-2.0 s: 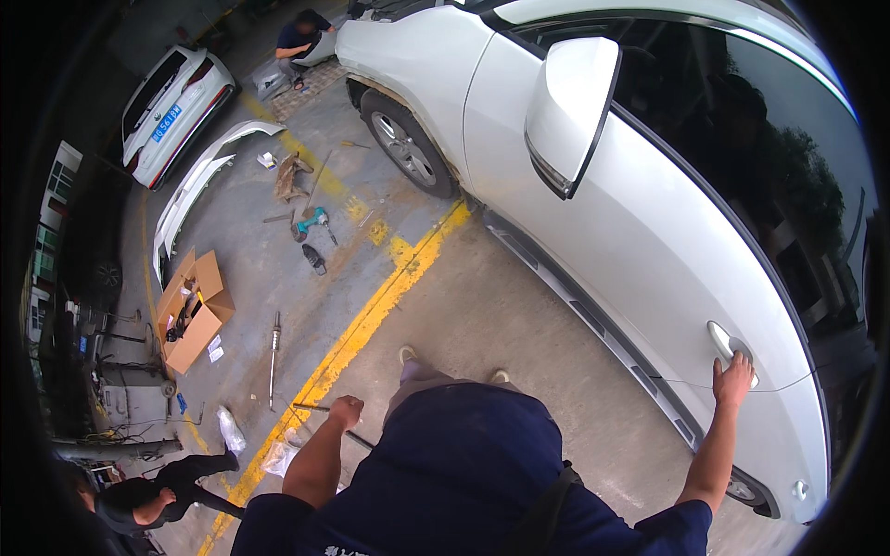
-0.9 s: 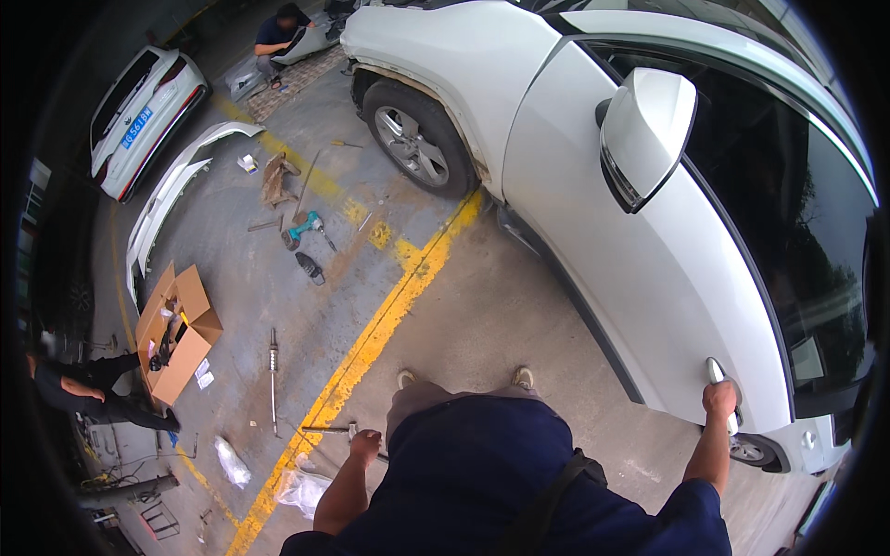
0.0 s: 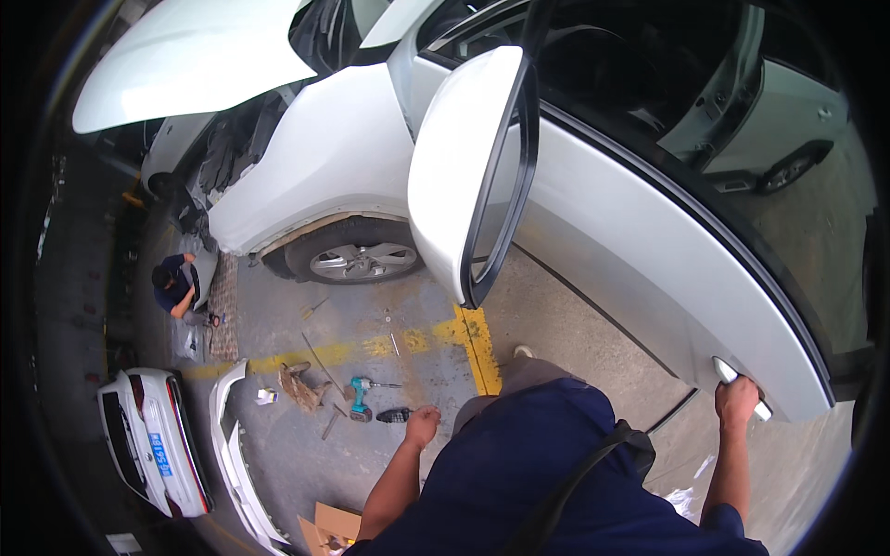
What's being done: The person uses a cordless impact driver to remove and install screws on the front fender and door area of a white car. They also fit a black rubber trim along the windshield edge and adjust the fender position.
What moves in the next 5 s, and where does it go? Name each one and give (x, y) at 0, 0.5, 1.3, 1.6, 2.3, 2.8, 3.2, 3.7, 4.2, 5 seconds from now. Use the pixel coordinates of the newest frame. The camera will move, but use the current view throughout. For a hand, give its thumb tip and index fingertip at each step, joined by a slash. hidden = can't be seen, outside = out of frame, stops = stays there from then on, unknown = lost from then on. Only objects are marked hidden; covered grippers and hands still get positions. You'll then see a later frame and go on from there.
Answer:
white car front door: (633, 222) (640, 291) (485, 238) stops
white front fender panel: (334, 160) (334, 160) (314, 148) (345, 131) (398, 108) (403, 99) (411, 91) (403, 103) (407, 93) (334, 156)
left hand: (435, 412)/(438, 412) (367, 358)/(367, 359) (437, 224)/(447, 206) (466, 209)/(469, 202) (466, 211)/(464, 203) (472, 209)/(471, 204) (477, 216)/(479, 209) (475, 222)/(476, 214) (477, 220)/(479, 212) (463, 245)/(466, 233)
right hand: (731, 385)/(737, 384) (676, 452)/(682, 452) (613, 396)/(635, 400) (481, 246)/(483, 241) (473, 208)/(475, 201) (474, 205)/(478, 199) (489, 215)/(482, 202) (488, 223)/(484, 208) (490, 213)/(488, 205) (570, 333)/(565, 319)

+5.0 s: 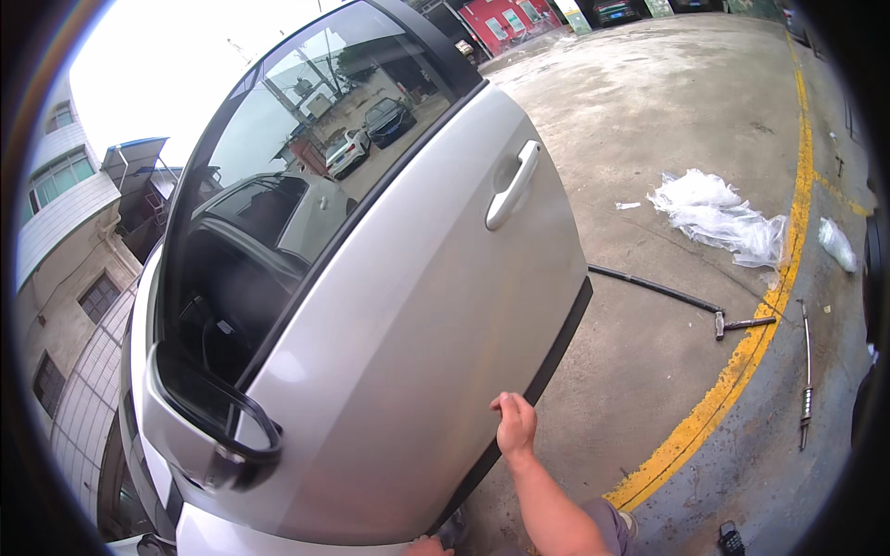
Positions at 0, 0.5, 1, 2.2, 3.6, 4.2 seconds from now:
white car front door: (403, 292) (339, 283) (304, 316) (311, 420) (303, 434) (303, 434)
left hand: (456, 548)/(444, 546) (504, 531)/(504, 541) outside (666, 263)/(670, 265) (694, 436)/(702, 432) (726, 419)/(731, 410)
right hand: (501, 397)/(492, 410) (411, 270)/(435, 282) (380, 263)/(401, 272) (300, 345)/(293, 345) (566, 289)/(566, 290) (513, 358)/(521, 350)

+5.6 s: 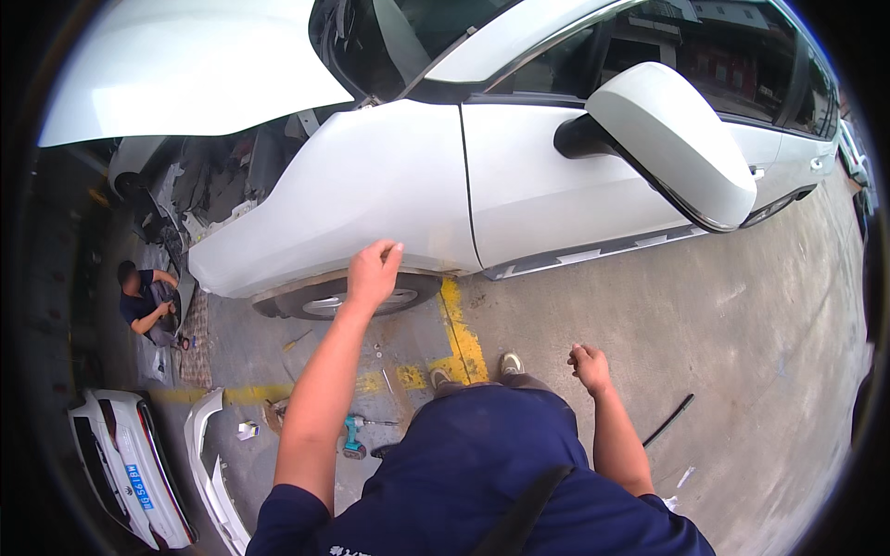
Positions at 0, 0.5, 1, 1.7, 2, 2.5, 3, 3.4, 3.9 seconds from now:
white front fender panel: (369, 195) (369, 195) (369, 195) (340, 198) (335, 189) (340, 198) (373, 209) (397, 193) (412, 190)
left hand: (401, 247)/(395, 248) (459, 146)/(441, 177) (448, 132)/(443, 162) (421, 103)/(421, 92) (427, 107)/(419, 82) (419, 107)/(424, 91) (400, 99)/(412, 92) (415, 98)/(422, 96) (416, 101)/(423, 99)
right hand: (575, 345)/(570, 357) (568, 325)/(563, 338) (476, 155)/(483, 147) (473, 114)/(466, 92) (500, 142)/(500, 109) (471, 118)/(465, 87) (476, 114)/(465, 86) (483, 114)/(471, 86) (473, 113)/(460, 82)

